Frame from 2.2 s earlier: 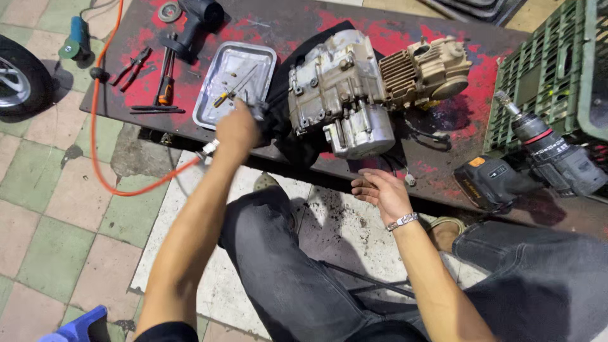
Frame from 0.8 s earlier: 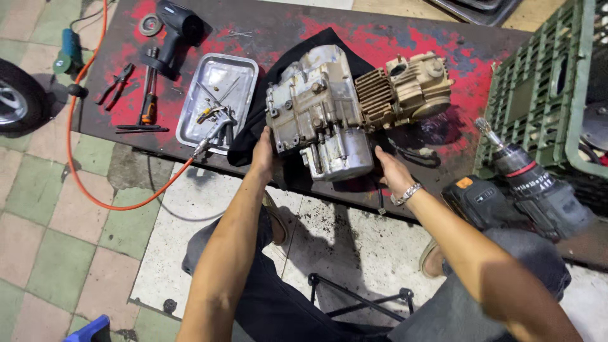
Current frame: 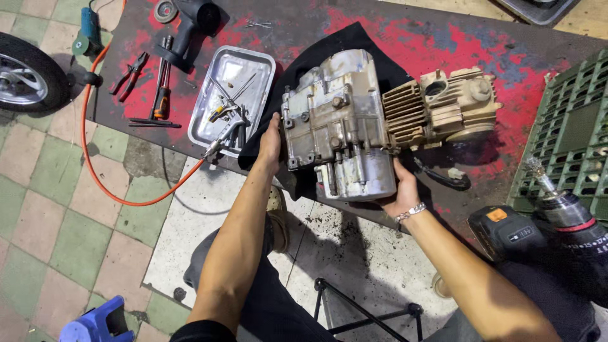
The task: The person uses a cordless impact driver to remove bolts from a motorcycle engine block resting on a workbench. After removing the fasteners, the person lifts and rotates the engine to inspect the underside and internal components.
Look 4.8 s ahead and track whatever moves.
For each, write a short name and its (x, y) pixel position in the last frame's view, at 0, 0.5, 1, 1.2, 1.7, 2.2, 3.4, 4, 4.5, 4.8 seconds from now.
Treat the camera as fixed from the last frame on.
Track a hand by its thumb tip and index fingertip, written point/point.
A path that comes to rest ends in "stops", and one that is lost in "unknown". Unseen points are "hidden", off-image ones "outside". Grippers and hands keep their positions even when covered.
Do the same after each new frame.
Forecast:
motorcycle engine block: (351, 122) (373, 122) (385, 121) (390, 116) (392, 95) (367, 91) (365, 87) (356, 79) stops
black cloth: (271, 114) (271, 114) (271, 114) (271, 114) (271, 114) (315, 176) (360, 178) stops
left hand: (277, 113)/(290, 124) (288, 147)/(305, 150) (300, 147)/(316, 164) (310, 138)/(320, 161) (340, 145)/(356, 161) (320, 138)/(308, 137) (277, 110)/(298, 106) (280, 110)/(296, 104) (295, 105)/(316, 99) (309, 121)/(313, 108)
right hand: (398, 156)/(375, 157) (429, 135)/(407, 143) (465, 103)/(434, 122) (465, 86)/(445, 99) (433, 3)/(437, 29) outside/(430, 19) (423, 17)/(420, 5) outside outside outside

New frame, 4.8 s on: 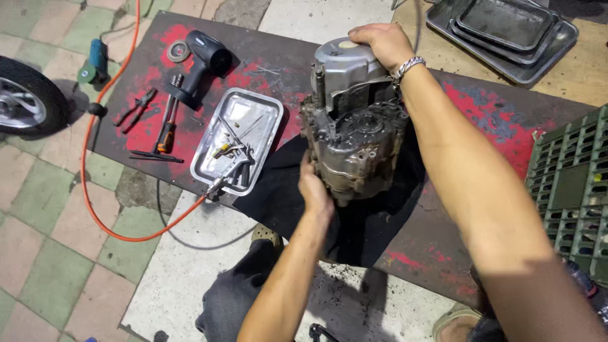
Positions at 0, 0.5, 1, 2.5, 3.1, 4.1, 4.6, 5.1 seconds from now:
motorcycle engine block: (356, 122) (355, 132) (358, 137) (348, 47) (388, 78) (392, 98) (357, 66) (352, 45)
black cordless heat gun: (204, 61) (204, 61) (204, 61) (204, 61) (204, 61) (204, 61) (204, 61) (225, 57)
left hand: (309, 158)/(313, 146) (305, 166)/(310, 152) (306, 163)/(299, 149) (348, 35)/(333, 30) (394, 80)/(383, 69) (393, 96)/(391, 80) (301, 73)/(303, 76) (218, 97)/(200, 82)
right hand: (356, 33)/(353, 33) (359, 90)/(365, 69) (362, 98)/(378, 69) (347, 73)/(357, 64) (390, 104)/(401, 90) (385, 134)/(418, 117) (316, 100)/(382, 67) (314, 76)/(383, 31)

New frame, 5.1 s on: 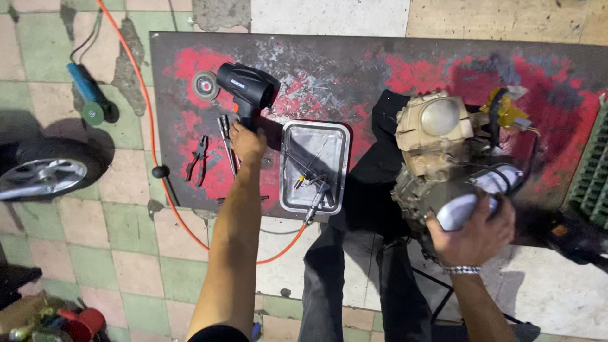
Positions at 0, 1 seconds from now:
black cordless heat gun: (249, 93) (380, 95)
left hand: (261, 130)/(234, 122) (363, 115)/(368, 108)

